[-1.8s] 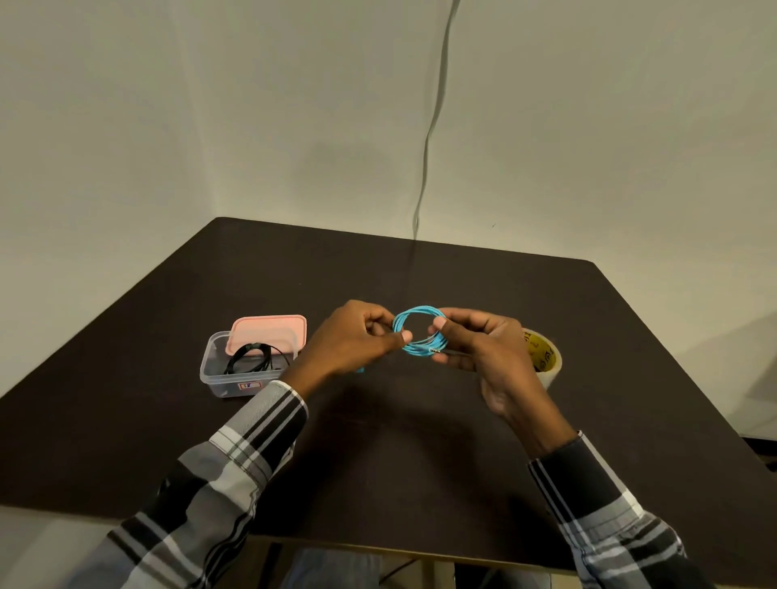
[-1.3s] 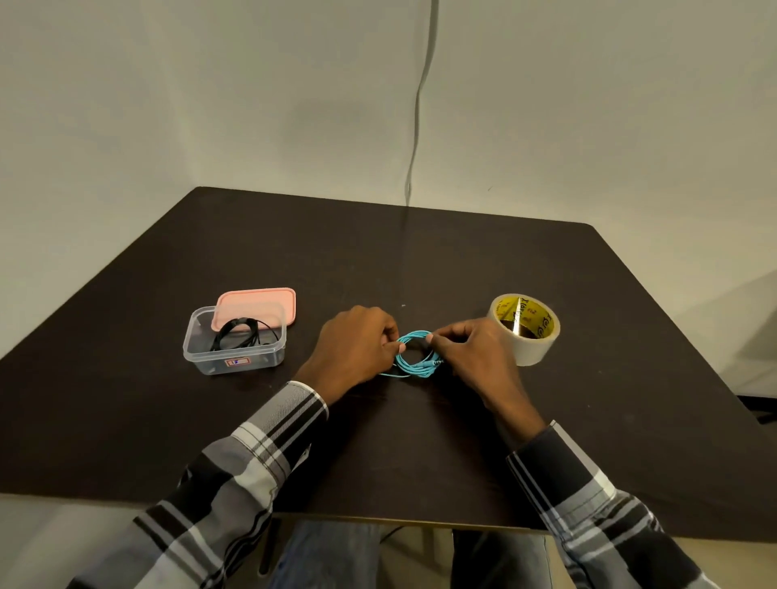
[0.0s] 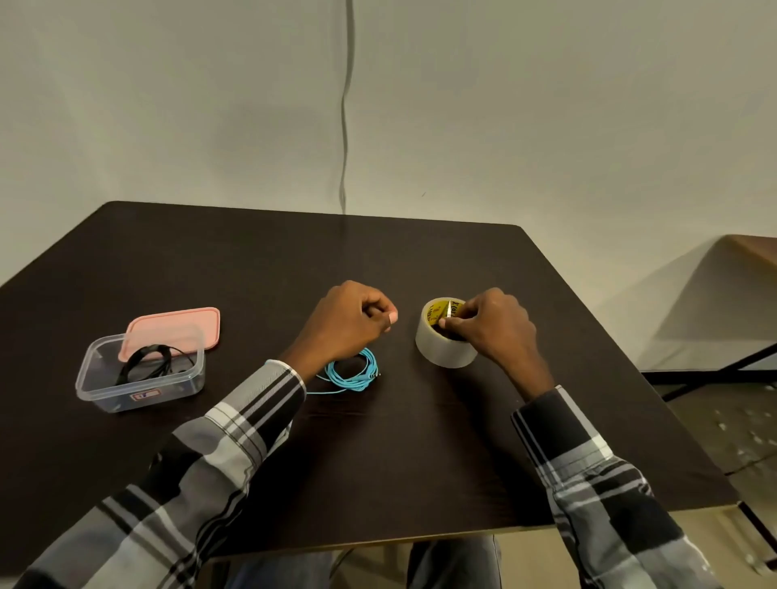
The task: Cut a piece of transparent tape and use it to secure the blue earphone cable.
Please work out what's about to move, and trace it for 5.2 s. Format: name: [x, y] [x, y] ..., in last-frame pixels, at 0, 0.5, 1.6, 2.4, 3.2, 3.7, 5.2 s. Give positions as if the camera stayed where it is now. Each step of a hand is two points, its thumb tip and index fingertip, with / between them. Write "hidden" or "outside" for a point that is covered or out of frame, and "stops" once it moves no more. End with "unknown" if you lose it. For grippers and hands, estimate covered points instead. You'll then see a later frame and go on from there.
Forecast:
roll of transparent tape: [446, 333] [446, 333] [446, 333] [412, 303] [372, 313] [381, 322] [402, 334]
small metal scissors: [448, 315] [451, 311] [437, 303] [441, 324] [417, 336] [429, 296] [453, 286]
left hand: [394, 311]/[397, 316] [414, 322]/[414, 309] [422, 276]/[423, 283] [369, 271]/[371, 253] [356, 272]/[349, 251] [386, 275]/[373, 239] [426, 256]/[409, 209]
right hand: [440, 318]/[453, 317] [439, 316]/[462, 310] [441, 319]/[436, 300] [425, 337]/[421, 317] [403, 349]/[397, 327] [399, 318]/[401, 311] [440, 314]/[461, 294]

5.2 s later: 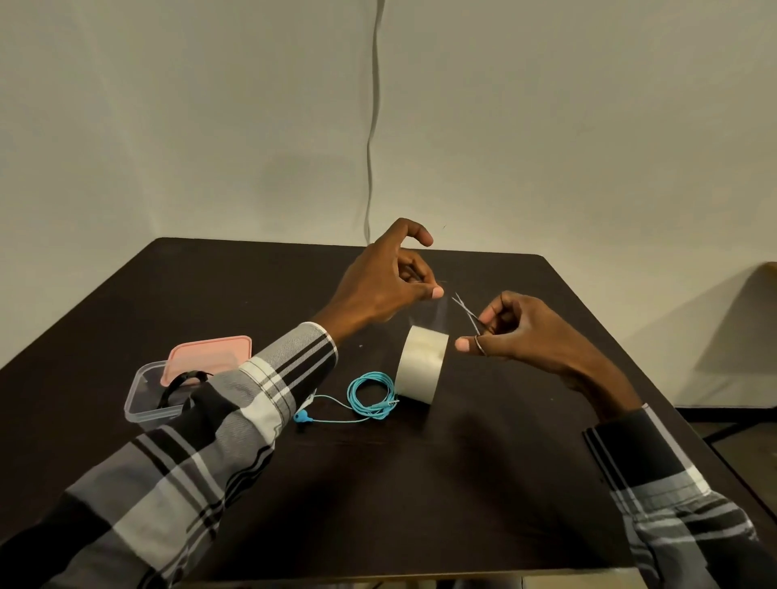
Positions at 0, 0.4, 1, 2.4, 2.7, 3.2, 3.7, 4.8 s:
left hand: [445, 289]/[429, 245] [450, 294]/[435, 247] [448, 290]/[426, 248] [450, 296]/[431, 256] [451, 297]/[434, 256] [450, 298]/[432, 257] [453, 302]/[439, 259] [447, 299]/[441, 268]
right hand: [459, 345]/[480, 325] [464, 343]/[486, 324] [471, 351]/[489, 324] [479, 361]/[488, 321] [473, 349]/[489, 319] [470, 357]/[482, 324] [474, 353]/[484, 323] [483, 350]/[497, 318]

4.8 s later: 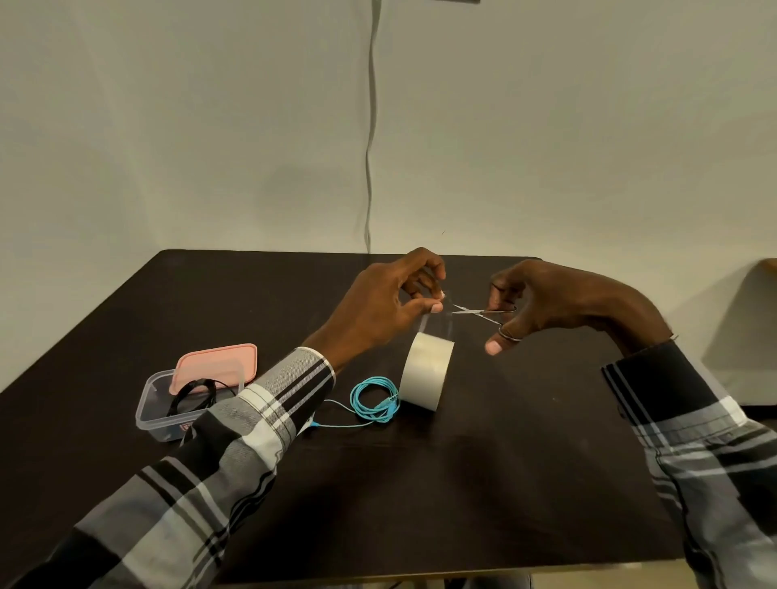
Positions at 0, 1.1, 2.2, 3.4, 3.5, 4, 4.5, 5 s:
roll of transparent tape: [426, 372] [427, 375] [433, 374] [443, 376] [438, 378] [439, 380] [445, 377] [435, 373]
left hand: [447, 302]/[440, 272] [454, 296]/[447, 258] [452, 293]/[431, 255] stops

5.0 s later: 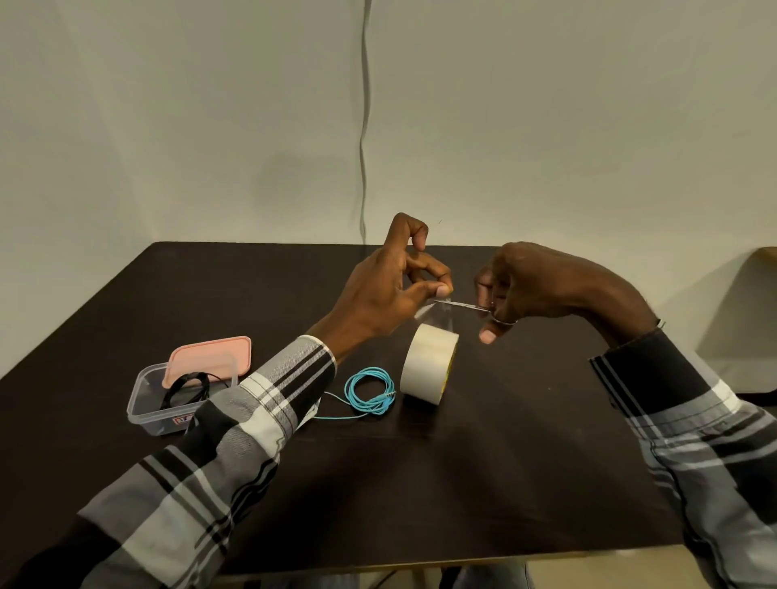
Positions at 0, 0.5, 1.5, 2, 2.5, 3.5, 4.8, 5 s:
roll of transparent tape: [430, 364] [426, 370] [427, 373] [417, 375] [431, 358] [450, 374] [411, 378] [411, 378]
small metal scissors: [472, 307] [479, 311] [460, 314] [456, 319] [468, 297] [459, 340] [415, 370] [415, 370]
piece of transparent tape: hidden hidden hidden [435, 266] hidden hidden [373, 325] [362, 323]
left hand: [450, 285]/[426, 249] [451, 285]/[429, 247] [451, 286]/[426, 251] [430, 256]/[397, 221] [452, 367]/[403, 286] [439, 338]/[412, 293] [358, 333]/[332, 284] [337, 339]/[319, 291]
right hand: [478, 342]/[485, 315] [489, 352]/[484, 321] [463, 348]/[466, 324] [463, 357]/[466, 331] [465, 332]/[470, 286] [450, 360]/[462, 356] [379, 311]/[389, 296] [366, 320]/[379, 298]

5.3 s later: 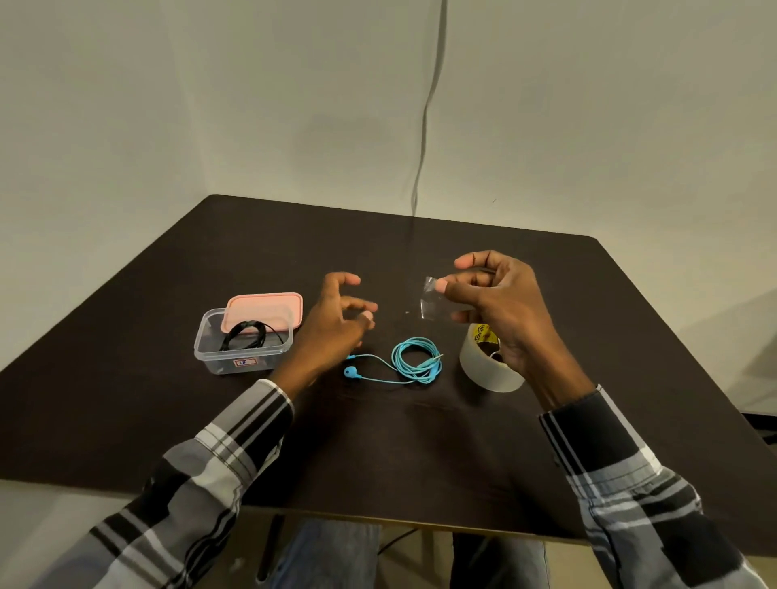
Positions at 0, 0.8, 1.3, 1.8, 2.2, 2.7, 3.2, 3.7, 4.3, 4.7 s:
blue earphones: [416, 361] [419, 361] [409, 360] [405, 314] [420, 256] [435, 241] [427, 238] [420, 232] [420, 241] [421, 245]
piece of transparent tape: [431, 299] [429, 297] [419, 304] [423, 257] [446, 208] [465, 178] [453, 175] [423, 224] [438, 213] [441, 212]
left hand: [368, 313]/[358, 280] [413, 347]/[412, 303] [407, 344]/[401, 289] [401, 302]/[383, 270] [412, 247]/[383, 204] [434, 215]/[400, 164] [434, 223]/[409, 173] [422, 216]/[396, 173] [423, 222]/[395, 182] [427, 226]/[400, 194]
right hand: [441, 284]/[454, 264] [429, 318]/[448, 273] [404, 343]/[438, 263] [420, 289]/[466, 212] [444, 243]/[516, 160] [452, 225]/[535, 131] [450, 214]/[527, 122] [455, 218]/[491, 172] [440, 216]/[499, 150] [425, 231]/[487, 148]

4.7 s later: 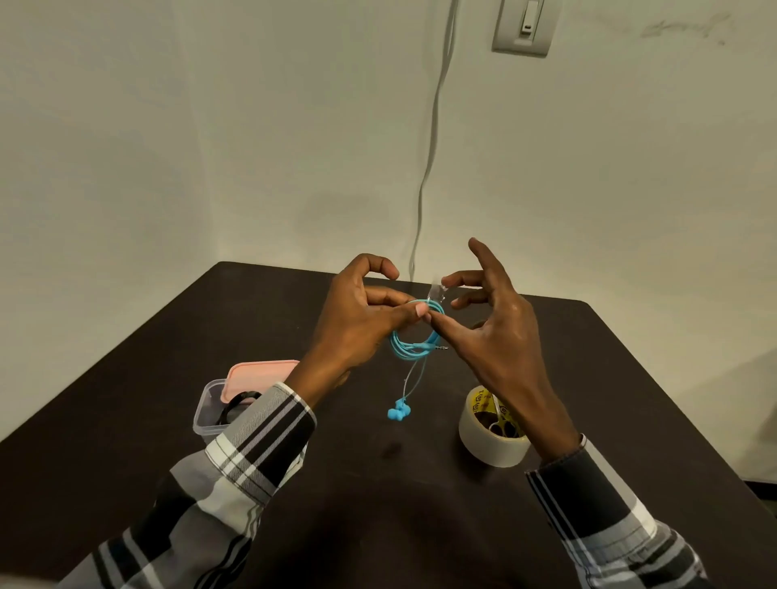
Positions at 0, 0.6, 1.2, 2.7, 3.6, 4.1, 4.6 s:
blue earphones: [416, 332] [422, 335] [422, 344] [427, 353] [428, 370] [430, 372] [414, 334]
piece of transparent tape: [436, 293] [441, 295] [434, 301] [422, 320] [424, 331] [415, 316] [407, 300]
left hand: [423, 305]/[398, 276] [422, 312]/[401, 283] [416, 301]/[399, 291] [431, 334]/[405, 296] [418, 345]/[421, 324] [430, 350]/[425, 334] [401, 309]/[394, 307]
right hand: [421, 310]/[475, 237] [429, 312]/[454, 259] [425, 321]/[449, 298] [435, 328]/[422, 309] [437, 340]/[427, 326] [435, 333]/[429, 330] [430, 343]/[424, 332]

